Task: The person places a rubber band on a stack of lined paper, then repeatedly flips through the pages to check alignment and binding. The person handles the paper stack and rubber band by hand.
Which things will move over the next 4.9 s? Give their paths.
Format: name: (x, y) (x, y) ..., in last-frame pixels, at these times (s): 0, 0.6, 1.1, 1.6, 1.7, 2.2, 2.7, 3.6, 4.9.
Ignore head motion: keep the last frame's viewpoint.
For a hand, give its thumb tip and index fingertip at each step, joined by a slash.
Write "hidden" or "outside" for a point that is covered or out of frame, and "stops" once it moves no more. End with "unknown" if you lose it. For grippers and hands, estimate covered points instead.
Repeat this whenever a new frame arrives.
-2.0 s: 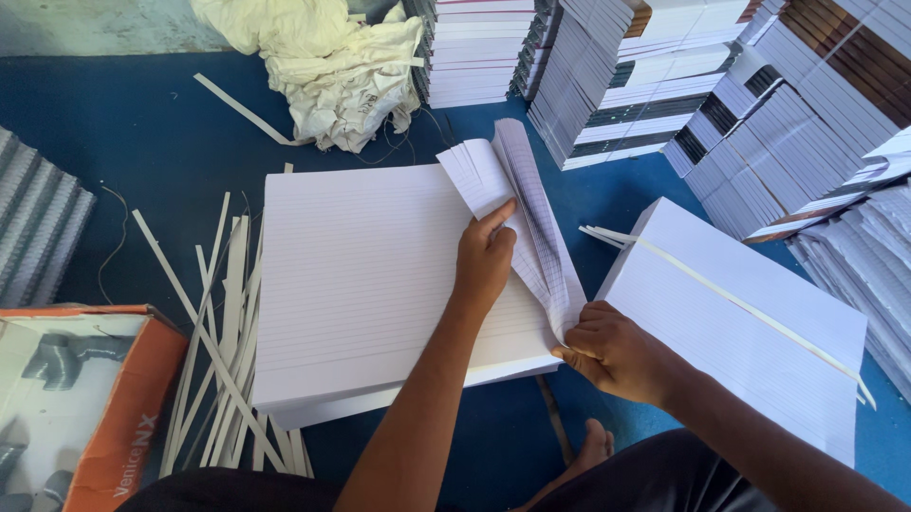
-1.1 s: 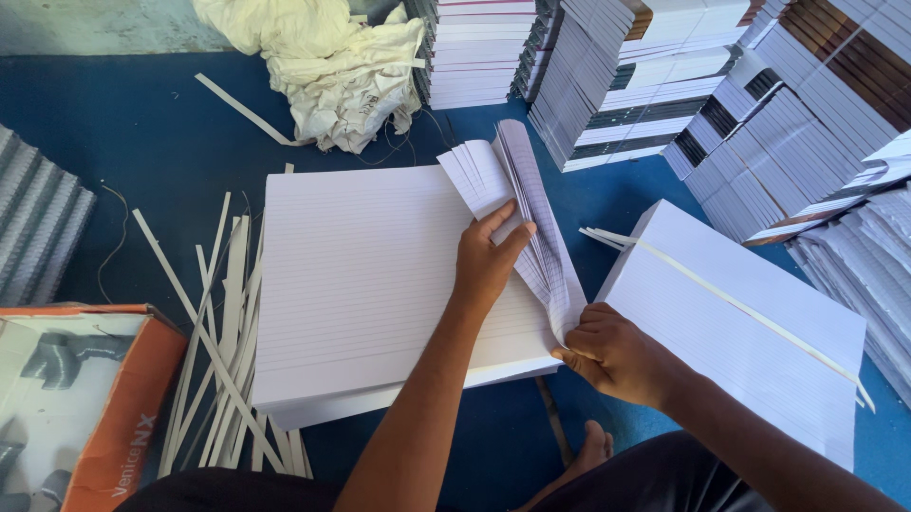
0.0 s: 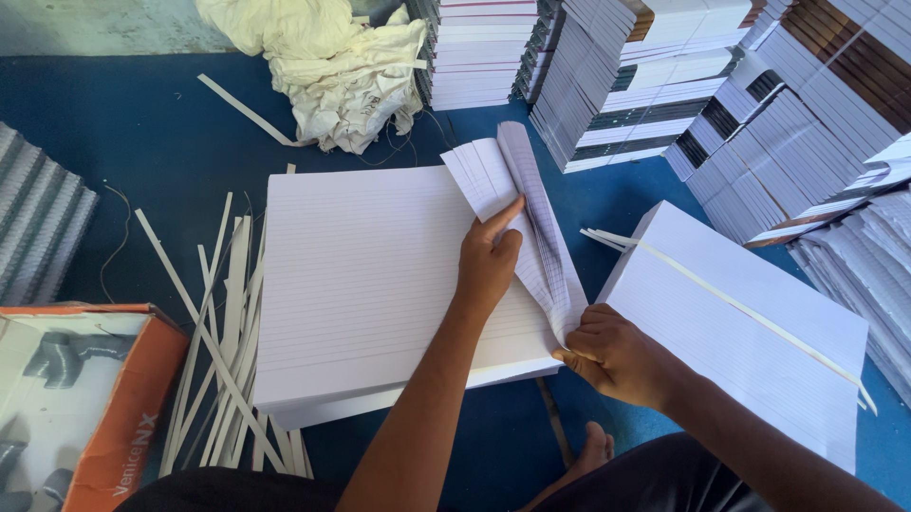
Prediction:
left hand: (518, 228)/(524, 192) (538, 229)/(518, 207) (530, 231)/(523, 205) (528, 221)/(505, 189) (531, 224)/(504, 194) (525, 228)/(503, 190) (511, 232)/(514, 204) (533, 221)/(515, 205) (534, 230)/(514, 204)

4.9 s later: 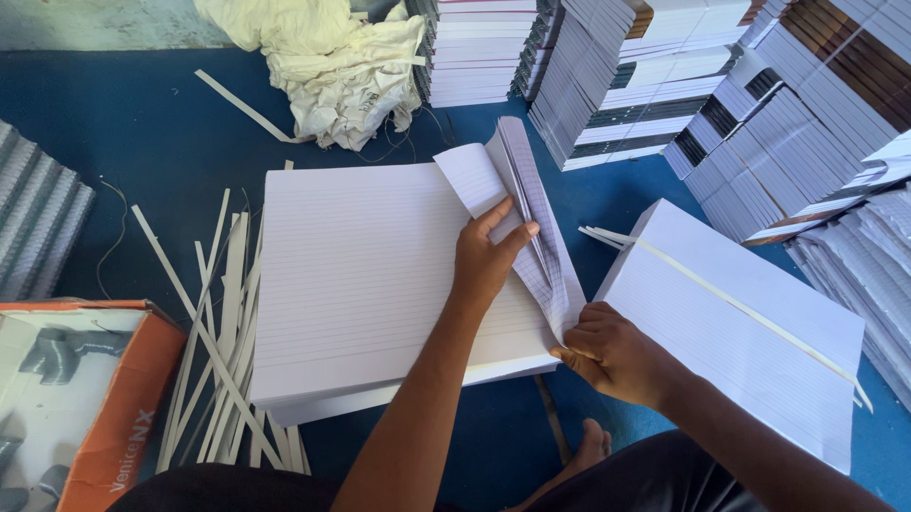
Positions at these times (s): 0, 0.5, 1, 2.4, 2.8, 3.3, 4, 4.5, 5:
left hand: (533, 227)/(514, 201) (536, 228)/(514, 201) (528, 230)/(523, 202) (538, 226)/(512, 199) (532, 230)/(520, 200) (521, 235)/(501, 185) (533, 226)/(513, 206) stops

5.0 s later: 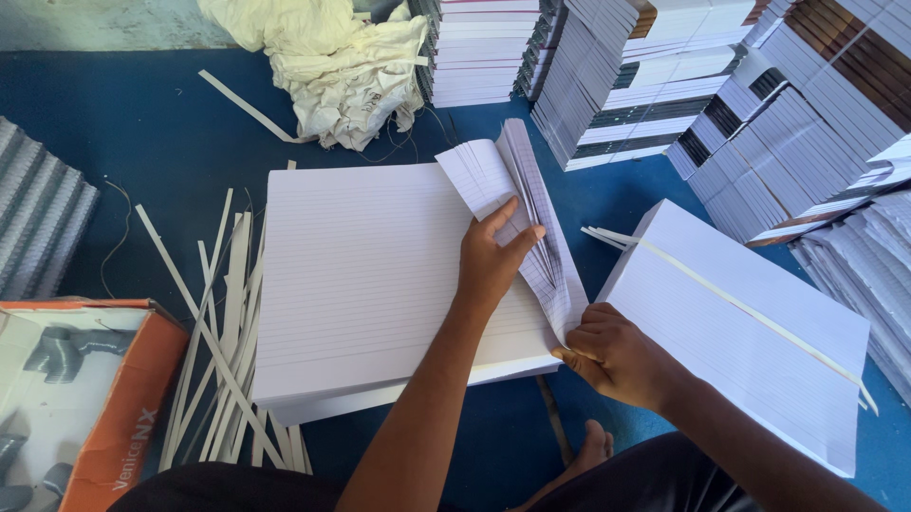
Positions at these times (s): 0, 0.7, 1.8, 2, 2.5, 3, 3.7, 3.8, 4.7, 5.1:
left hand: (540, 231)/(517, 203) (530, 232)/(520, 202) (545, 229)/(515, 205) (542, 229)/(516, 203) (538, 230)/(517, 202) (523, 240)/(493, 182) (544, 226)/(519, 207) stops

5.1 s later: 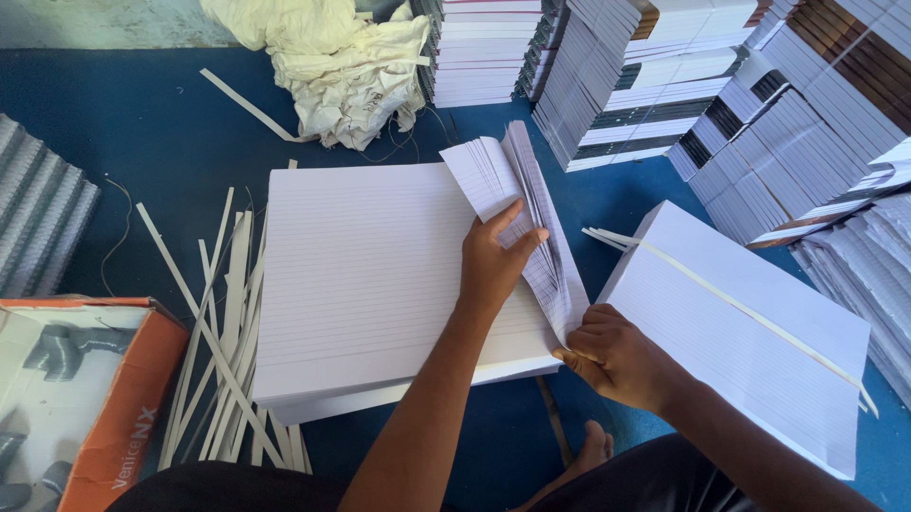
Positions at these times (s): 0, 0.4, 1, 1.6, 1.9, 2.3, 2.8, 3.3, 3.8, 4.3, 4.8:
left hand: (544, 234)/(521, 206) (531, 237)/(514, 195) (542, 228)/(521, 206) (533, 231)/(521, 200) (528, 235)/(522, 196) (533, 229)/(527, 212) (532, 220)/(523, 207) (550, 235)/(521, 208) stops

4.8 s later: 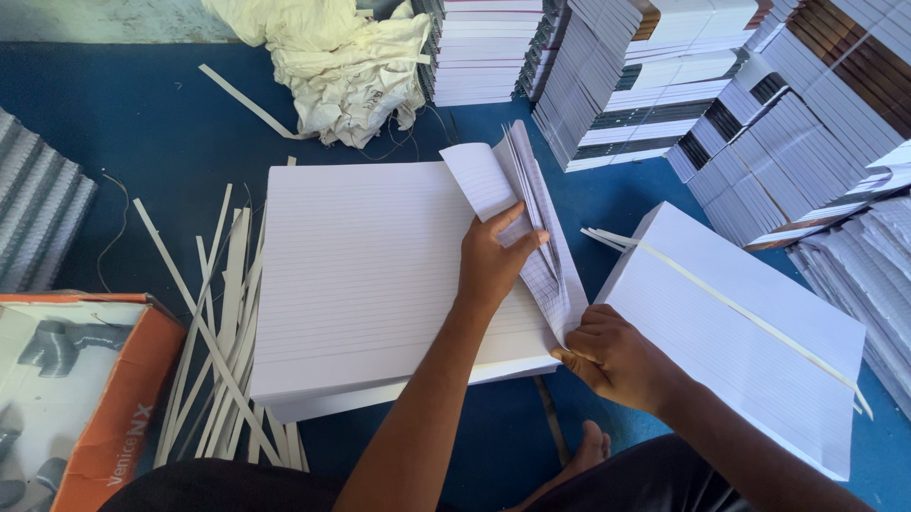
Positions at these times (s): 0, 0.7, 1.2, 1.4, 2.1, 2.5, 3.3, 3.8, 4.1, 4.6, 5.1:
left hand: (545, 235)/(526, 206) (538, 240)/(529, 200) (531, 240)/(513, 222) (523, 241)/(512, 223) (552, 248)/(507, 221) (547, 248)/(511, 220) (532, 250)/(492, 196) (538, 229)/(512, 216) (539, 231)/(512, 215) (530, 237)/(513, 213) (522, 238)/(514, 206)

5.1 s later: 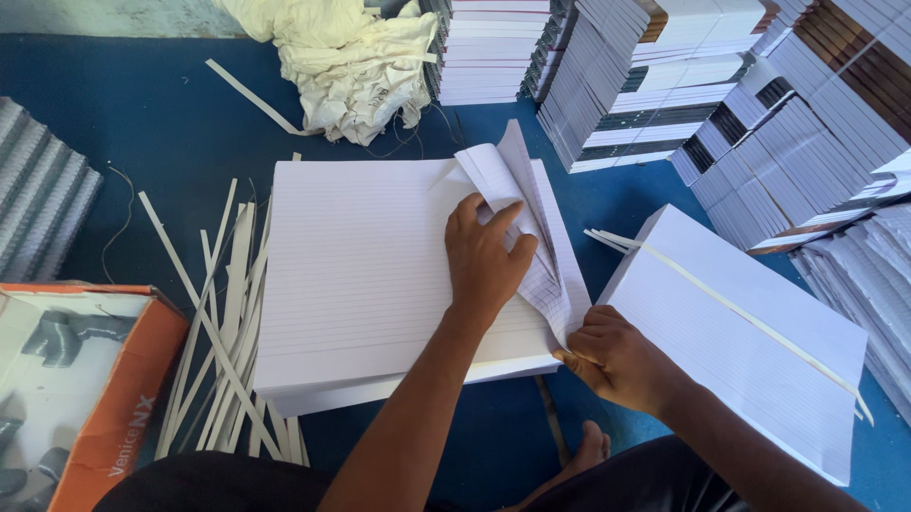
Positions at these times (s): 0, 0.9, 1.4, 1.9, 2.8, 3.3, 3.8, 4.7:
left hand: (525, 237)/(517, 205) (554, 238)/(516, 215) (552, 240)/(516, 213) (543, 241)/(518, 213) (551, 240)/(516, 214) (549, 241)/(517, 213) (545, 241)/(517, 215) (536, 233)/(472, 151)
right hand: (558, 361)/(579, 365) (558, 363)/(577, 364) (558, 362)/(579, 365) (560, 364)/(580, 364) (557, 364)/(578, 367) (558, 363)/(579, 366) (558, 364)/(575, 363) (538, 358)/(565, 364)

